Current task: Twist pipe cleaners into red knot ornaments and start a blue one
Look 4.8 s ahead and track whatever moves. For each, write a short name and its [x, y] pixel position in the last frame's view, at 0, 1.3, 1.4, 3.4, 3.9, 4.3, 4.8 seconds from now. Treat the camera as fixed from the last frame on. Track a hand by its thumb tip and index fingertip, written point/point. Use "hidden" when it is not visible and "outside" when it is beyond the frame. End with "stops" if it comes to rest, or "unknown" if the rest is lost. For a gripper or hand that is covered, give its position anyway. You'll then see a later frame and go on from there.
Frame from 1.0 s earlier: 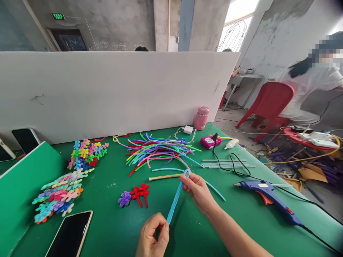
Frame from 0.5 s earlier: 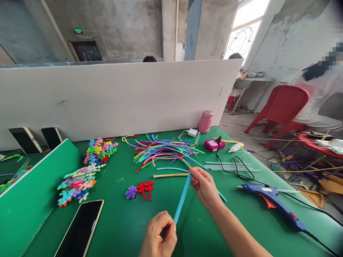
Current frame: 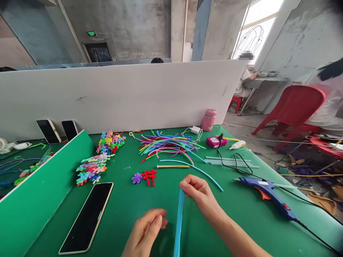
light blue pipe cleaner: [180, 218] [169, 215] [170, 213] hidden [135, 220] [152, 204] [172, 186]
right hand: [180, 183]/[184, 192] [176, 195]/[171, 199] [176, 194]/[173, 199] [178, 221]/[183, 225] [182, 220]/[181, 226] [180, 217]/[187, 226] [174, 182]/[176, 194]

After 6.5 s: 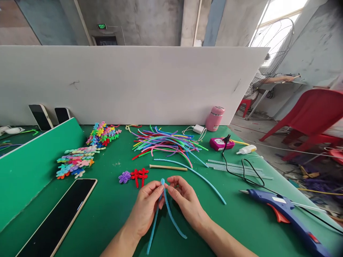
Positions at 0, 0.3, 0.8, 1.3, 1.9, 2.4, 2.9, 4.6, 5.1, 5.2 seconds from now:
light blue pipe cleaner: [167, 203] [170, 211] [168, 203] [162, 209] [170, 208] [172, 210] [163, 212] [163, 201] stops
left hand: [166, 184]/[170, 190] [173, 191]/[171, 202] [165, 184]/[168, 185] [163, 183]/[168, 186] [164, 184]/[168, 187] [167, 186]/[168, 194] [164, 186]/[167, 192] [162, 184]/[166, 190] stops
right hand: [168, 186]/[168, 185] [169, 187]/[171, 193] [170, 184]/[170, 187] [165, 194]/[171, 192] [166, 198]/[168, 194] [164, 199]/[166, 204] [165, 198]/[169, 204] unknown

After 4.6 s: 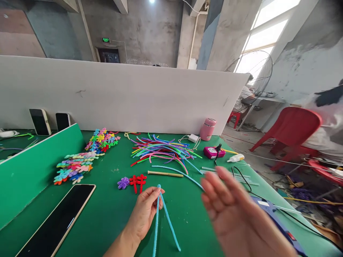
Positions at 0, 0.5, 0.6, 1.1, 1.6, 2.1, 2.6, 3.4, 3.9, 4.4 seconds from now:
light blue pipe cleaner: [162, 203] [163, 203] [163, 204] [165, 205] [168, 210] [169, 215] [175, 212] [164, 217] [162, 213] [158, 214]
left hand: [161, 188]/[164, 193] [161, 187]/[164, 192] [161, 187]/[164, 192] [162, 188]/[164, 192] [165, 189]/[167, 195] [168, 192]/[170, 194] [169, 192]/[167, 199] [168, 192]/[166, 203] [166, 190]/[163, 197] [165, 197]/[162, 203]

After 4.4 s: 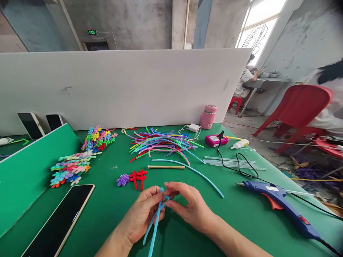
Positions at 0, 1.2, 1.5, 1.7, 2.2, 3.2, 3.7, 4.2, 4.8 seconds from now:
light blue pipe cleaner: [159, 211] [166, 211] [168, 210] [166, 208] [162, 212] [161, 214] [162, 215] [161, 227] [162, 218]
left hand: [165, 192]/[162, 199] [167, 194]/[161, 206] [167, 192]/[165, 204] [164, 190]/[161, 202] [162, 189]/[160, 203] [165, 195]/[163, 205] [167, 197]/[163, 210] [169, 206]/[165, 223] [168, 200]/[162, 211]
right hand: [168, 203]/[164, 186] [170, 193]/[166, 182] [170, 193]/[167, 182] [168, 197]/[166, 183] [163, 206]/[162, 184] [169, 202]/[161, 189] [170, 202]/[161, 191] [173, 210]/[164, 189] [172, 205]/[165, 183]

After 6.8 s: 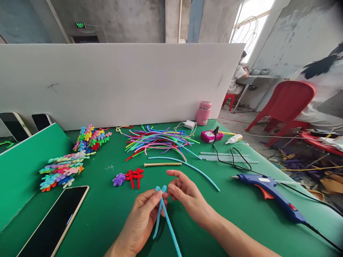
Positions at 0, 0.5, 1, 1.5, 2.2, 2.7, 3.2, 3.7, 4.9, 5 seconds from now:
light blue pipe cleaner: [163, 206] [160, 199] [167, 198] [168, 210] [167, 212] [168, 213] [166, 211] [163, 204] [173, 217] [173, 211]
left hand: [163, 192]/[165, 196] [161, 189]/[163, 195] [159, 187]/[161, 198] [168, 190]/[159, 201] [160, 191]/[162, 198] [165, 194]/[163, 209] [165, 193]/[162, 204] [162, 190]/[167, 194] [174, 198]/[170, 209] [175, 199]/[174, 209]
right hand: [170, 184]/[167, 175] [162, 198]/[163, 178] [167, 196]/[167, 175] [170, 210]/[162, 184] [169, 207]/[160, 177] [166, 208]/[161, 179] [163, 203]/[162, 180] [164, 195]/[165, 175] [170, 193]/[170, 173] [173, 189]/[172, 172]

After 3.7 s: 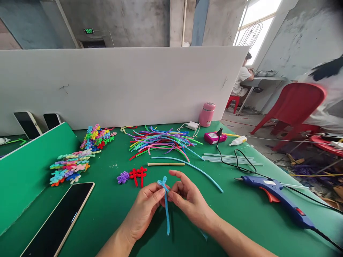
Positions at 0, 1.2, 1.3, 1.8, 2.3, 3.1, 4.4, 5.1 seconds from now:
light blue pipe cleaner: [166, 201] [175, 214] [176, 208] [172, 211] [168, 206] [169, 206] [177, 209] [169, 199]
left hand: [166, 188]/[170, 192] [177, 196]/[173, 206] [178, 197]/[177, 206] [175, 197]/[172, 210] [169, 195]/[168, 202] [170, 195]/[169, 204] [175, 193]/[180, 197] [167, 183]/[168, 188]
right hand: [168, 192]/[168, 174] [173, 190]/[173, 171] [176, 187]/[175, 170] [177, 186]/[174, 170] [175, 192]/[171, 172] [174, 192]/[171, 172] [174, 190]/[173, 170] [174, 201]/[166, 174]

